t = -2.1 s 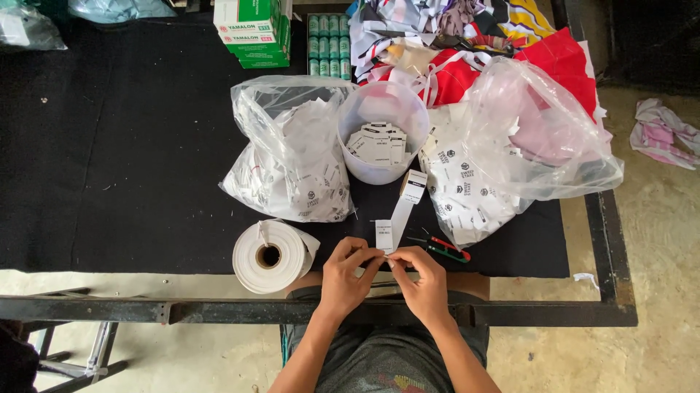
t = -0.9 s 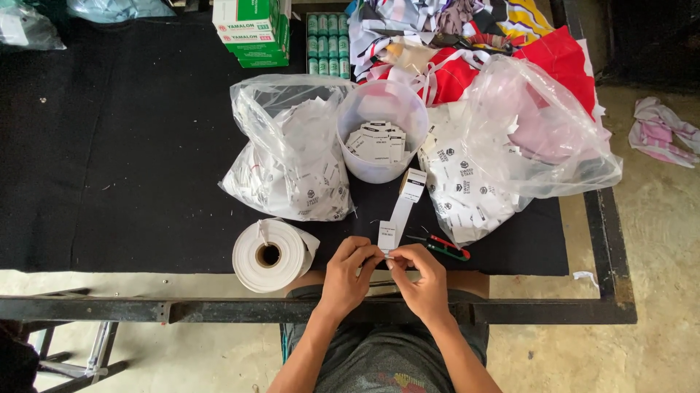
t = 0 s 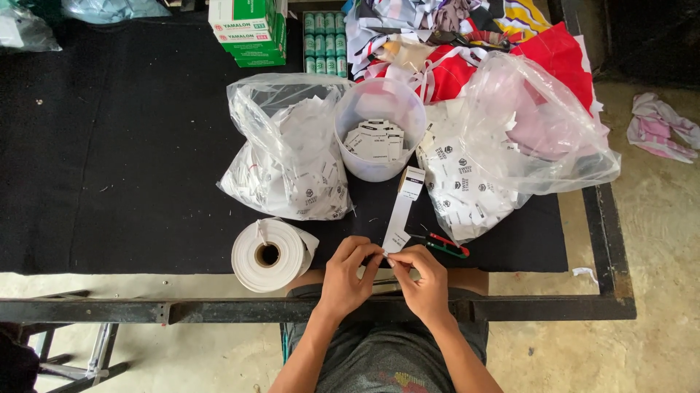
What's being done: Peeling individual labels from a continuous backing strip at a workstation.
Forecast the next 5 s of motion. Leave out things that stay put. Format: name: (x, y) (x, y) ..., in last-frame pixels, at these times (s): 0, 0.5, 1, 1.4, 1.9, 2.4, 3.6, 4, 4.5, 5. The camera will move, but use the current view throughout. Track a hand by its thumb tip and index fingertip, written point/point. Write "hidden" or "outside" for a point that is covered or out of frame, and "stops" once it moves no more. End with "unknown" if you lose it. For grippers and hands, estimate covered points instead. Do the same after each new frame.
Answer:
single white printed label: (397, 241) (391, 241) (388, 239) (380, 239) (387, 240) (388, 236) (388, 232) stops
red and green thread snips: (443, 245) (443, 245) (443, 245) (443, 245) (439, 246) (435, 248) (418, 254) stops
right hand: (391, 257)/(386, 256) (391, 259)/(386, 257) (392, 256)/(385, 254) (393, 259)/(388, 250) (416, 256)/(417, 240) (427, 248)/(424, 244) (403, 254)/(404, 253) (400, 256)/(401, 259) stops

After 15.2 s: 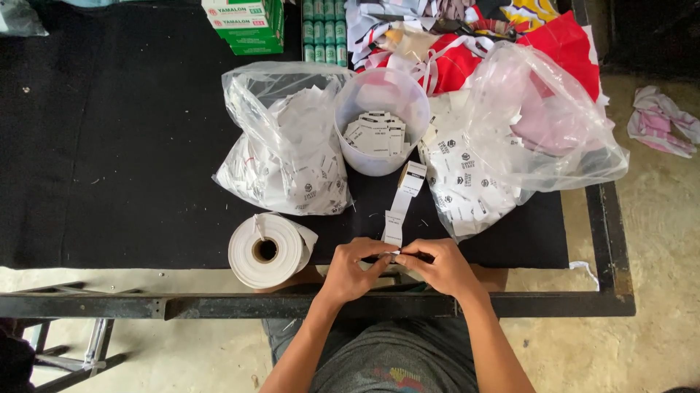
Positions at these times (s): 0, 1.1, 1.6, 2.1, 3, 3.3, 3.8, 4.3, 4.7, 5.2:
white label strip on small roll: (401, 203) (400, 204) (401, 204) (402, 204) (400, 205) (401, 204) (401, 208) (397, 220) stops
single white printed label: (393, 228) (394, 230) (395, 229) (396, 231) (396, 233) (396, 232) (383, 224) (370, 218) (373, 221) (387, 237)
red and green thread snips: (416, 255) (414, 257) (416, 257) (416, 257) (415, 258) (415, 258) (412, 258) (425, 236) (428, 236) (434, 235)
left hand: (389, 257)/(398, 247) (389, 258)/(399, 249) (390, 258)/(400, 248) (390, 257)/(401, 249) (388, 260)/(400, 252) (389, 260)/(401, 252) (383, 254)/(393, 240) (368, 239)/(378, 230) (368, 243)/(382, 232) (378, 250)/(387, 251)
right hand: (398, 254)/(393, 255) (395, 255)/(396, 257) (396, 254)/(396, 256) (394, 256)/(396, 258) (394, 256)/(402, 263) (393, 256)/(403, 264) (392, 260)/(400, 253) (419, 234)/(424, 217) (418, 234)/(419, 215) (390, 251)/(384, 245)

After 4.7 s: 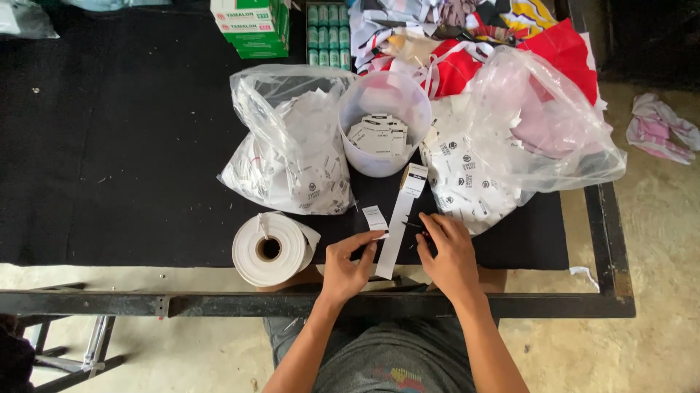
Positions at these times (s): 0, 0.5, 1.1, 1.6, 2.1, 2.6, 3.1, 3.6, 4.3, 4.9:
single white printed label: (375, 219) (388, 235) (386, 256) (375, 255) (369, 255) (373, 248) (374, 247) (368, 246) (372, 248) (366, 250)
red and green thread snips: (429, 233) (435, 230) (435, 230) (435, 230) (435, 230) (426, 227) (427, 229) (419, 258) (407, 253) (408, 255)
left hand: (370, 241)/(384, 231) (379, 248)/(388, 248) (390, 250)/(390, 240) (376, 241)/(372, 248) (374, 246)/(367, 249) (385, 253)/(374, 231) (388, 252)/(381, 240) (382, 246)/(381, 240) (384, 249)/(387, 248) (379, 245)/(386, 251)
right hand: (419, 233)/(420, 215) (391, 250)/(385, 244) (395, 248)/(393, 241) (403, 244)/(398, 239) (415, 237)/(411, 233) (420, 237)/(423, 225) (425, 232)/(426, 230) (406, 249)/(404, 240) (393, 255)/(389, 241) (393, 256)/(388, 247)

